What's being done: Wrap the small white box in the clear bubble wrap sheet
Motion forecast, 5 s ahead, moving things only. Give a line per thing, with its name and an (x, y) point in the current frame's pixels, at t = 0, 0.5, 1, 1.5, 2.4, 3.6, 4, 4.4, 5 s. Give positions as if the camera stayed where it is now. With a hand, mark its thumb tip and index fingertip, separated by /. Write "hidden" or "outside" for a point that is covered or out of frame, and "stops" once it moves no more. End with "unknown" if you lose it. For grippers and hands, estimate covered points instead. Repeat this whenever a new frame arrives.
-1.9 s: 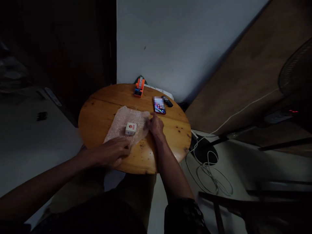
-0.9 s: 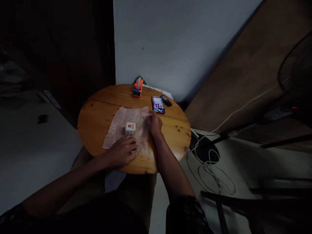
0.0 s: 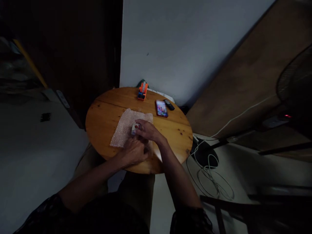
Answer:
small white box: (135, 129) (169, 130) (171, 132) (171, 132) (171, 132) (154, 122) (149, 125) (127, 125) (142, 125)
left hand: (149, 152)/(148, 142) (149, 152)/(148, 145) (147, 152)/(146, 147) (136, 135)/(138, 123) (134, 135)/(132, 122) (143, 151)/(146, 136) (142, 150)/(147, 136) (141, 150)/(146, 139) (132, 140)/(134, 124)
right hand: (137, 130)/(135, 121) (168, 127)/(170, 125) (143, 130)/(139, 126) (142, 129)/(142, 125) (144, 128)/(148, 123) (152, 128)/(154, 121) (147, 129)/(150, 124) (127, 128)/(130, 125) (141, 128)/(141, 123)

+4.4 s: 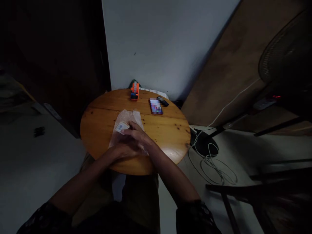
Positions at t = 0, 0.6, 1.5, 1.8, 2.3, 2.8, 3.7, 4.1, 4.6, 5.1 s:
small white box: (122, 128) (138, 125) (134, 129) (134, 130) (134, 129) (134, 129) (135, 127) (135, 129) (134, 130) (131, 131)
clear bubble wrap sheet: (129, 131) (131, 132) (132, 133) (132, 133) (132, 133) (131, 133) (135, 124) stops
left hand: (141, 150)/(144, 138) (130, 142)/(130, 126) (130, 142)/(130, 125) (130, 143)/(130, 125) (126, 139)/(126, 125) (121, 149)/(125, 149) (129, 124)/(130, 124) (132, 126)/(129, 125) (131, 127)/(129, 126) (131, 126)/(130, 124)
right hand: (123, 130)/(125, 128) (137, 129)/(137, 123) (134, 135)/(134, 127) (135, 135)/(134, 127) (135, 135)/(134, 125) (134, 134)/(134, 125) (139, 129)/(140, 125) (138, 125)/(141, 128) (139, 126)/(141, 128) (132, 133)/(130, 132)

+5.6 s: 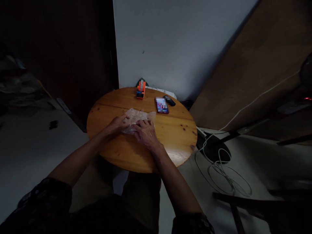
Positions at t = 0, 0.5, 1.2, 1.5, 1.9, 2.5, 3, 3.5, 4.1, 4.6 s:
left hand: (128, 125)/(129, 119) (123, 127)/(120, 125) (137, 130)/(138, 128) (135, 131)/(132, 132) (137, 132)/(135, 132) (139, 131)/(140, 129) (137, 128)/(141, 120) (138, 128)/(141, 118) (138, 128)/(142, 125) (138, 127)/(138, 124)
right hand: (134, 132)/(132, 127) (133, 131)/(131, 127) (138, 130)/(135, 125) (151, 126)/(152, 121) (149, 130)/(157, 122) (143, 123)/(147, 116) (139, 128)/(140, 117) (146, 126)/(145, 114) (141, 115)/(146, 113) (139, 118)/(143, 119)

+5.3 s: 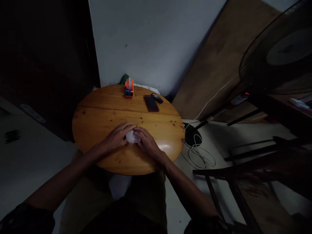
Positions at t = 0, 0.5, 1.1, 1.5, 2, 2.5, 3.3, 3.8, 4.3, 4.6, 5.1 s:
small white box: (132, 137) (133, 130) (134, 127) (134, 127) (132, 126) stops
clear bubble wrap sheet: (132, 136) (133, 126) (133, 124) (134, 124) (133, 124) stops
left hand: (124, 139)/(136, 127) (135, 125)/(135, 123) (135, 124)/(129, 112) (135, 124)/(131, 111) (133, 121)/(130, 112) (132, 122)/(129, 111) (131, 120)/(131, 115) (131, 121)/(131, 120) stops
right hand: (137, 140)/(131, 134) (134, 124)/(134, 123) (133, 117)/(134, 117) (137, 112)/(135, 117) (133, 117)/(130, 120) (132, 118)/(130, 120) (134, 125)/(129, 123) (133, 126)/(130, 125) (142, 118)/(136, 118) (139, 124)/(130, 123) (135, 124)/(128, 124)

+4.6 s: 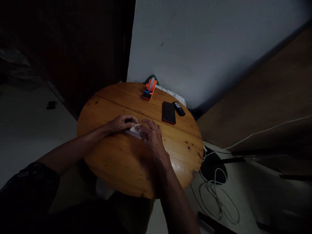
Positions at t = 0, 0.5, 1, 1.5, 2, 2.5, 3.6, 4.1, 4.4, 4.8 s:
left hand: (136, 125)/(137, 124) (136, 125)/(137, 123) (135, 125)/(137, 123) (135, 125)/(136, 123) (134, 121)/(137, 114) (133, 122)/(135, 116) (133, 126)/(137, 116) (134, 127)/(138, 119) (134, 128)/(139, 120) (134, 134)/(141, 120)
right hand: (144, 131)/(135, 126) (139, 130)/(132, 127) (140, 132)/(131, 129) (144, 132)/(133, 127) (152, 127)/(146, 122) (144, 127)/(144, 120) (133, 137)/(134, 126) (137, 129)/(137, 131) (142, 126)/(141, 129) (151, 121)/(150, 124)

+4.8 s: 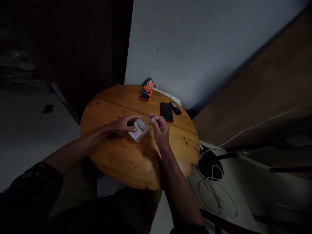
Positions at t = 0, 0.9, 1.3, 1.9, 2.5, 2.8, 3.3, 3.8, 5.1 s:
clear bubble wrap sheet: (138, 129) (142, 126) (139, 130) (139, 129) (142, 124) (140, 121) (141, 125) (135, 131) (135, 131)
left hand: (136, 131)/(142, 119) (138, 131)/(142, 112) (137, 126)/(139, 125) (136, 124)/(140, 120) (136, 123)/(136, 117) (124, 117)/(126, 113) (127, 127)/(138, 117) (117, 155)/(127, 157) (133, 155)/(143, 130)
right hand: (152, 118)/(151, 121) (152, 119)/(153, 117) (154, 119)/(157, 116) (146, 125)/(146, 126) (154, 124)/(155, 116) (156, 126)/(159, 117) (155, 125)/(158, 118) (154, 124)/(158, 118) (155, 125)/(153, 118)

